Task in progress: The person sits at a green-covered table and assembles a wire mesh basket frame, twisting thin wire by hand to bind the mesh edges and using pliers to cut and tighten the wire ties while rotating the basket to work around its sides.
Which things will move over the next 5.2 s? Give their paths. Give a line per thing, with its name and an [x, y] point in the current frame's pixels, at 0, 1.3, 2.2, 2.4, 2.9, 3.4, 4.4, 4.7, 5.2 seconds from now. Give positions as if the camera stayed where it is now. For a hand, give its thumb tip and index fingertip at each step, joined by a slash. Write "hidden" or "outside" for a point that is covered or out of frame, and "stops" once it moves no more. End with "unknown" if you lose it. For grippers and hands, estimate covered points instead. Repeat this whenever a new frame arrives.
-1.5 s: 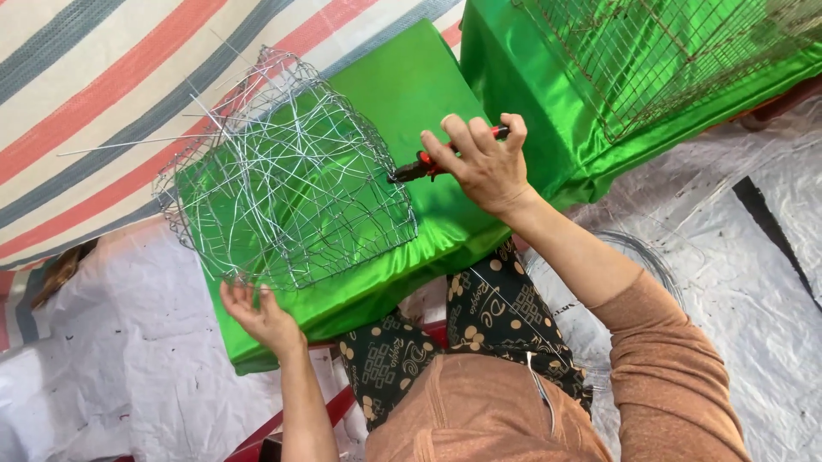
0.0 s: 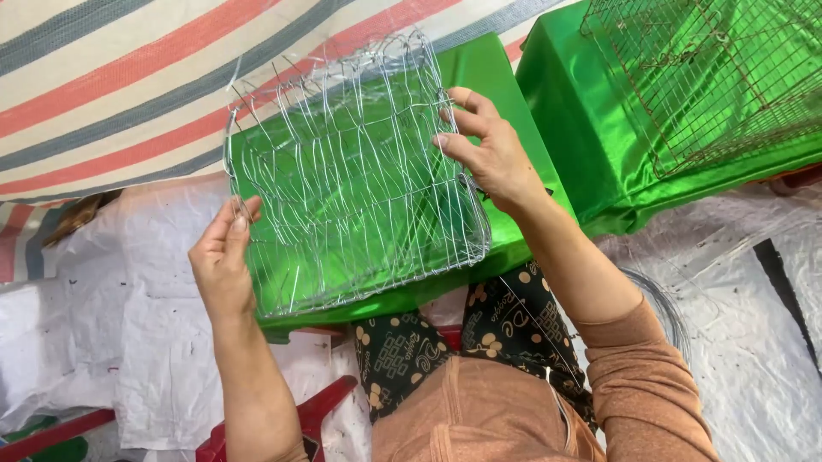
silver wire mesh basket: [357, 180] [357, 179] [332, 184] [319, 176] [309, 164] [351, 140] [351, 159] [364, 179] [416, 212]
red and black pliers: hidden hidden [512, 182] [512, 182] [512, 182] [502, 185] [452, 267] [445, 264] [444, 268]
left hand: [246, 222]/[235, 195] [287, 238]/[278, 240] [230, 261]/[215, 193] [207, 184]/[211, 156] [261, 188]/[260, 163] [352, 212]/[348, 197] [389, 276]/[382, 237] [417, 296]/[417, 263] [487, 356]/[488, 325]
right hand: [438, 140]/[434, 116] [472, 127]/[455, 97] [441, 219]/[441, 192] [435, 230]/[436, 207] [419, 261]/[395, 242] [504, 209]/[514, 187] [457, 285]/[456, 262] [459, 288]/[463, 251] [466, 281]/[449, 253]

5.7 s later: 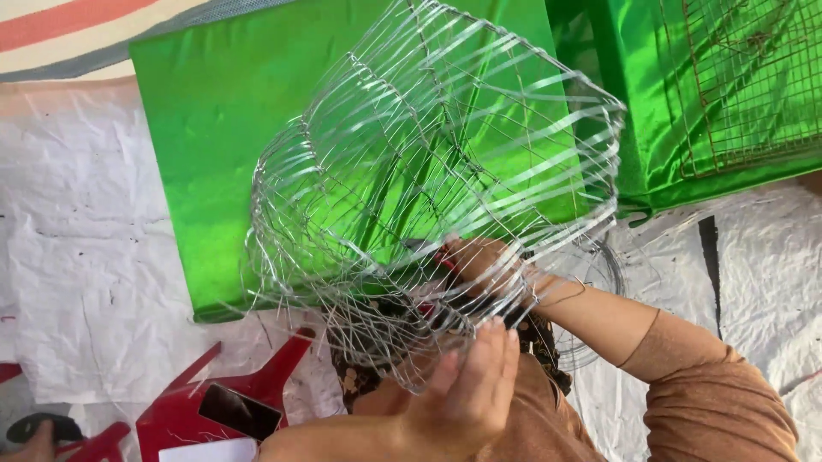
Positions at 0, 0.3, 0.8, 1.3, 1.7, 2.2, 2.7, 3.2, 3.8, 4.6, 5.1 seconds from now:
silver wire mesh basket: [430, 186] [411, 193] [385, 177] [346, 112] [360, 131] [333, 112] [368, 130] [433, 172] [432, 166] [431, 131] [397, 114]
red and black pliers: [441, 257] [478, 261] [471, 222] [454, 214] [450, 218] [458, 224] [460, 216] [448, 212] [445, 202] [498, 191] [498, 191]
left hand: [508, 354]/[513, 334] [490, 351]/[501, 316] [452, 336]/[462, 308] [332, 216]/[354, 197] [365, 272]/[393, 256] [257, 73]/outside [299, 141]/[271, 34] [407, 225]/[417, 163] [386, 149]/[445, 107] [416, 179]/[459, 126] [385, 152]/[398, 81]
right hand: [449, 248]/[459, 263] [484, 258]/[493, 247] [482, 236]/[491, 204] [471, 234]/[471, 211] [475, 237]/[477, 214] [480, 248]/[477, 218] [476, 242]/[472, 208] [461, 214]/[464, 193] [457, 202]/[469, 198] [411, 216]/[419, 184] [386, 227]/[390, 170]

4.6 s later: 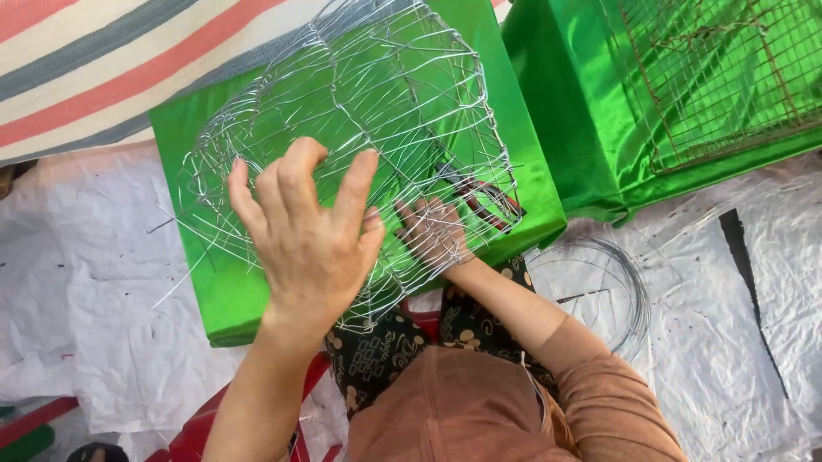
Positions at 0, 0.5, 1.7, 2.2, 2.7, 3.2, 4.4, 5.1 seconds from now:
silver wire mesh basket: [353, 154] [325, 142] [329, 142] [329, 131] [333, 142] [326, 143] [251, 127] [252, 112]
left hand: [355, 197]/[369, 146] [326, 177]/[313, 116] [314, 161]/[305, 103] [317, 160]/[303, 105] [318, 159]/[303, 107] [285, 143]/[275, 89] [144, 75]/[151, 24] [323, 33]/outside
right hand: [397, 230]/[402, 199] [377, 243]/[375, 189] [379, 253]/[371, 200] [381, 234]/[383, 182] [381, 237]/[373, 180] [378, 227]/[382, 189] [419, 190]/[438, 153] [405, 197]/[398, 174]

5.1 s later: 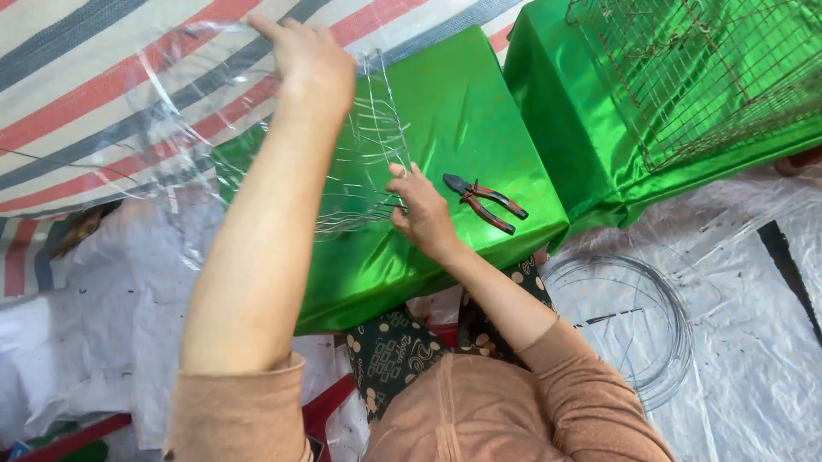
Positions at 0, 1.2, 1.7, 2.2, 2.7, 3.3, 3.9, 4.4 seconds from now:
silver wire mesh basket: [270, 139] [322, 136] [318, 135] [311, 144] [313, 142] [309, 140] stops
left hand: [329, 76]/[317, 50] [325, 244]/[311, 234] [329, 233]/[320, 228] [338, 240]/[314, 225] [327, 243]/[283, 235] [316, 228]/[252, 229] [307, 209]/[287, 207] [299, 210]/[289, 207]
right hand: [400, 210]/[391, 187] [437, 189]/[423, 159] [362, 239]/[350, 206] [360, 235]/[363, 222] [370, 223]/[361, 214] [363, 238]/[357, 217] [315, 191]/[313, 190] [315, 186]/[322, 196]

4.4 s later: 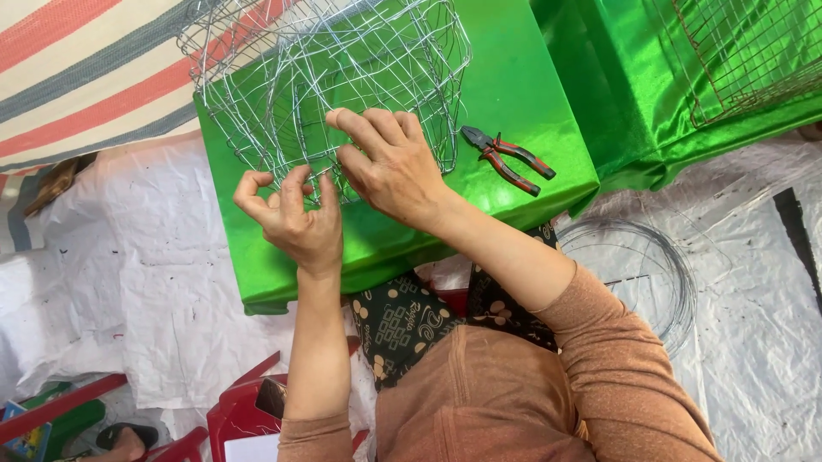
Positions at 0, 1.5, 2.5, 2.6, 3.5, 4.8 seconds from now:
red and black pliers: [505, 155] [455, 247] [403, 145] [405, 143] [520, 153] [517, 148]
left hand: [317, 171]/[306, 168] [309, 176]/[306, 164] [334, 151]/[317, 133] [334, 150]/[319, 136] [353, 205]/[294, 209] [346, 185]/[340, 186]
right hand: [341, 143]/[350, 156] [464, 276]/[469, 271] [426, 131]/[427, 110] [427, 130]/[430, 106] [512, 190]/[523, 167] [347, 187]/[324, 177]

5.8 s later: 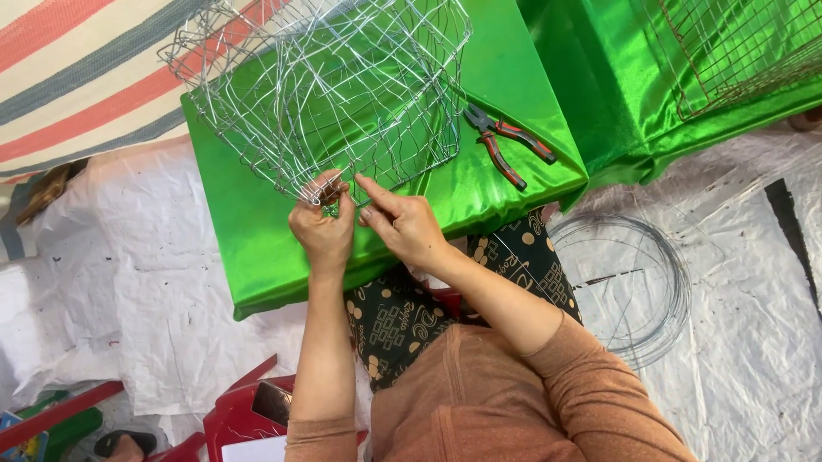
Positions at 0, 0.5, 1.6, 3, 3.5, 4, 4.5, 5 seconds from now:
silver wire mesh basket: [321, 87] [314, 89] [316, 88] [308, 88] [309, 92] [311, 91] [303, 99] [301, 104]
red and black pliers: [505, 140] [505, 140] [505, 140] [505, 140] [505, 140] [493, 134] [506, 151] [416, 222]
left hand: [345, 193]/[337, 175] [362, 184]/[337, 166] [363, 189]/[351, 173] [352, 185]/[335, 174] [349, 191]/[338, 175] stops
right hand: [366, 212]/[354, 175] [371, 200]/[356, 174] [367, 203]/[352, 170] [359, 206]/[336, 160] [424, 183]/[406, 157] [491, 166]/[503, 153] [521, 165]/[522, 166] [431, 268]/[425, 255]

